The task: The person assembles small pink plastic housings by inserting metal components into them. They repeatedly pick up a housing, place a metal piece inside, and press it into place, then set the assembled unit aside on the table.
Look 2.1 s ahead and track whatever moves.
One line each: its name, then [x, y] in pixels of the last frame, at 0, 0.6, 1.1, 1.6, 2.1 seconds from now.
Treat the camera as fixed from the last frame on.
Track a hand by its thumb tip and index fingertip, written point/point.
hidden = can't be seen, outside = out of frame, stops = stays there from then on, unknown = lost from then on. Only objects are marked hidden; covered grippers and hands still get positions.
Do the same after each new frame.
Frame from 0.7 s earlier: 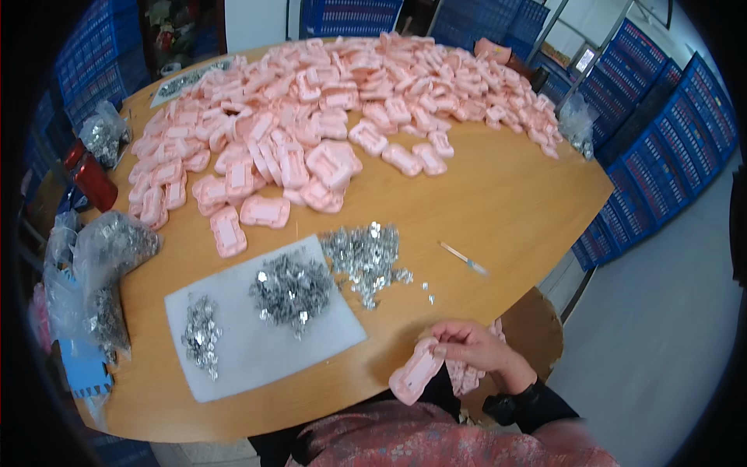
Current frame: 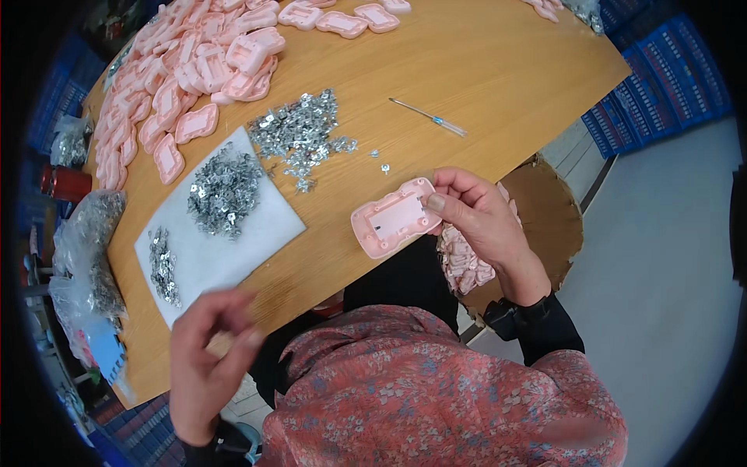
pink plastic housing: [397, 218] [456, 225] [498, 231] hidden hidden
left hand: [256, 334]/[246, 300] [444, 228]/[446, 209] [398, 228]/[404, 214] [407, 242]/[411, 221] [331, 50]/[339, 31]
right hand: [430, 197]/[420, 187] [485, 220]/[470, 195] [521, 225]/[510, 214] [573, 206]/[570, 196] [454, 122]/[453, 111]

